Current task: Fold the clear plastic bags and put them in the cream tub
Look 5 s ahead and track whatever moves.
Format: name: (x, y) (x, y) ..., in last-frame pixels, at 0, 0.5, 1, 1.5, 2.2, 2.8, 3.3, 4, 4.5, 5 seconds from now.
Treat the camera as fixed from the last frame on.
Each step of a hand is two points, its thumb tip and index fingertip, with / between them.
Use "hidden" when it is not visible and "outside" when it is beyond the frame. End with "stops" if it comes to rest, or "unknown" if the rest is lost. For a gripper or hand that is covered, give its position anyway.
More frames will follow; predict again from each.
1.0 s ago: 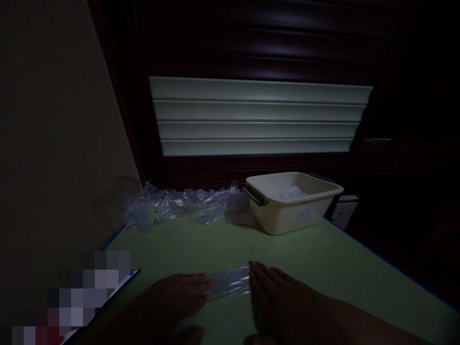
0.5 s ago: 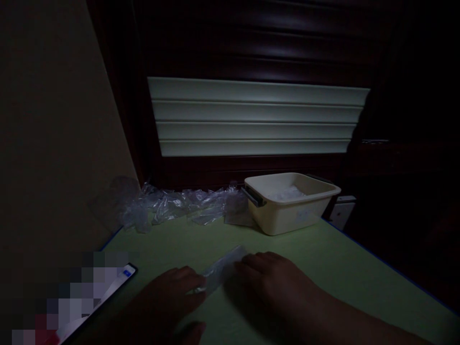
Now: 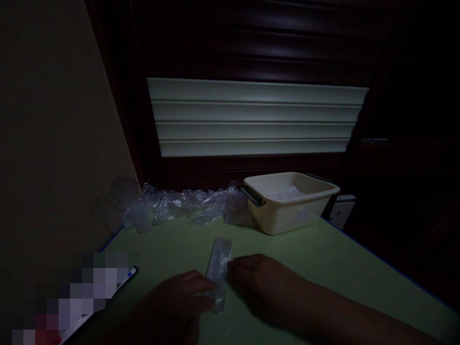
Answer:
small folded clear plastic bag: (218, 272) (216, 274) (216, 274) (216, 267) (216, 264) (216, 269) (215, 269) (217, 269) (215, 269) (217, 261)
left hand: (186, 310)/(220, 304) (200, 297)/(212, 303) (196, 297)/(214, 301) (201, 287)/(212, 295) (203, 284)/(210, 293) (205, 275)/(204, 292) (204, 279)/(208, 287) (208, 285)/(215, 279) (205, 289)/(216, 277) (206, 281)/(218, 282)

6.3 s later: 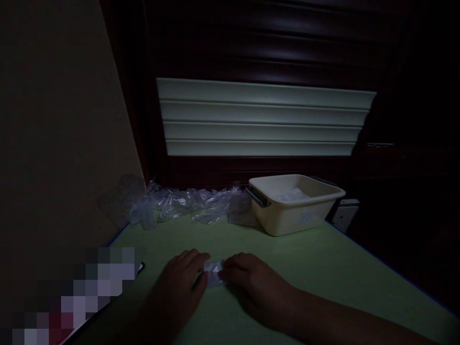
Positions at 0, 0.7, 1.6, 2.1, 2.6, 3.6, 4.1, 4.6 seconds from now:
small folded clear plastic bag: (213, 273) (218, 279) (222, 287) (222, 280) (226, 281) (287, 172) (269, 191) hidden
left hand: (202, 271)/(212, 262) (209, 282)/(216, 287) unknown
right hand: (232, 284)/(219, 285) (228, 292)/(229, 297) (229, 277)/(232, 276) (224, 284)/(225, 273) (227, 275)/(231, 272) (286, 164)/(286, 168) (261, 192)/(260, 192) (251, 195)/(250, 194)

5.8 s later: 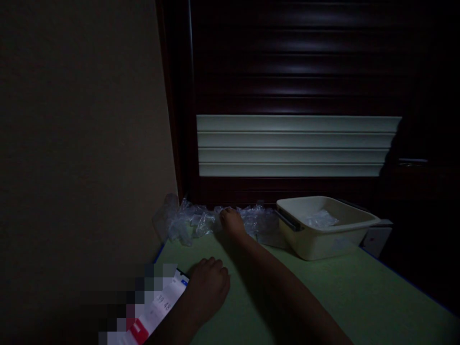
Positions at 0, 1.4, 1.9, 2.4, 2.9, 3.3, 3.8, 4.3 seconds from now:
crumpled clear plastic bag: (219, 219) (255, 278) (242, 277) (244, 283) (258, 268) (261, 270) (249, 276) (246, 285)
left hand: (225, 274)/(225, 281) (244, 273)/(243, 278) (207, 301)/(211, 292) (177, 306)/(178, 293) (232, 275)/(239, 244) (236, 275)/(252, 264) (228, 261)/(230, 256) (228, 254)/(223, 264)
right hand: (218, 218)/(219, 212) (263, 255)/(265, 266) (265, 257)/(268, 268) (263, 260)/(265, 271) (272, 249)/(272, 259) (273, 245)/(272, 260) unknown

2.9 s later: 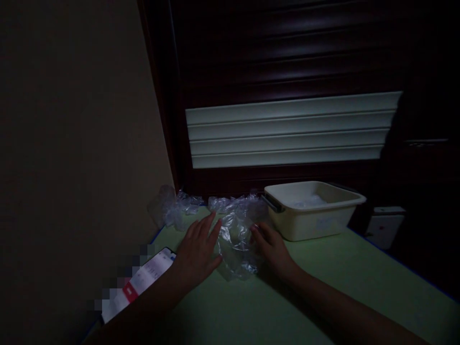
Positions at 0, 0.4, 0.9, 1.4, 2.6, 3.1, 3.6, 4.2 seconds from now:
crumpled clear plastic bag: (238, 245) (240, 246) (231, 253) (227, 260) (244, 260) (239, 270) (244, 276) (249, 280)
left hand: (217, 253)/(222, 225) (218, 251)/(231, 241) (211, 240)/(214, 235) (210, 233)/(207, 243) unknown

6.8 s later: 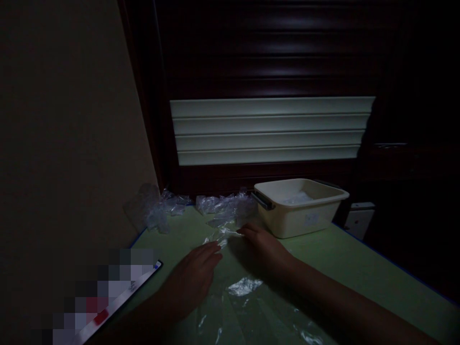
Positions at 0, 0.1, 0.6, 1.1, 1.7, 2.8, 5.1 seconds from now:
crumpled clear plastic bag: (243, 289) (244, 293) (245, 292) (235, 295) (237, 293) (235, 280) (242, 283)
left hand: (208, 268)/(223, 256) (217, 275)/(222, 254) (221, 287)/(220, 257) (219, 278)/(221, 259) (212, 297)/(216, 262) (216, 300)/(217, 297) (224, 296)/(223, 296)

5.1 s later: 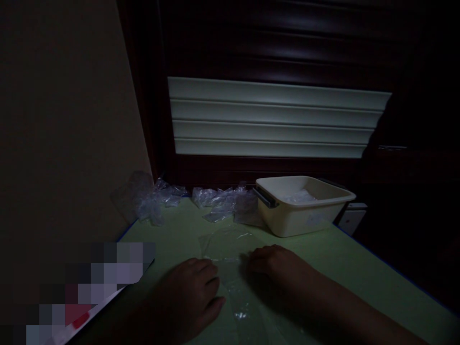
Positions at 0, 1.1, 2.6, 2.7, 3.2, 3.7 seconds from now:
left hand: (218, 296)/(218, 296) (219, 303)/(229, 299) (221, 292)/(227, 292) (224, 298)/(224, 311) (229, 311)/(223, 324) (227, 316)/(234, 321)
right hand: (257, 274)/(254, 285) (245, 303)/(253, 301) (261, 285)/(249, 281) (257, 282)/(247, 279) (258, 276)/(255, 284) (269, 313)/(260, 320)

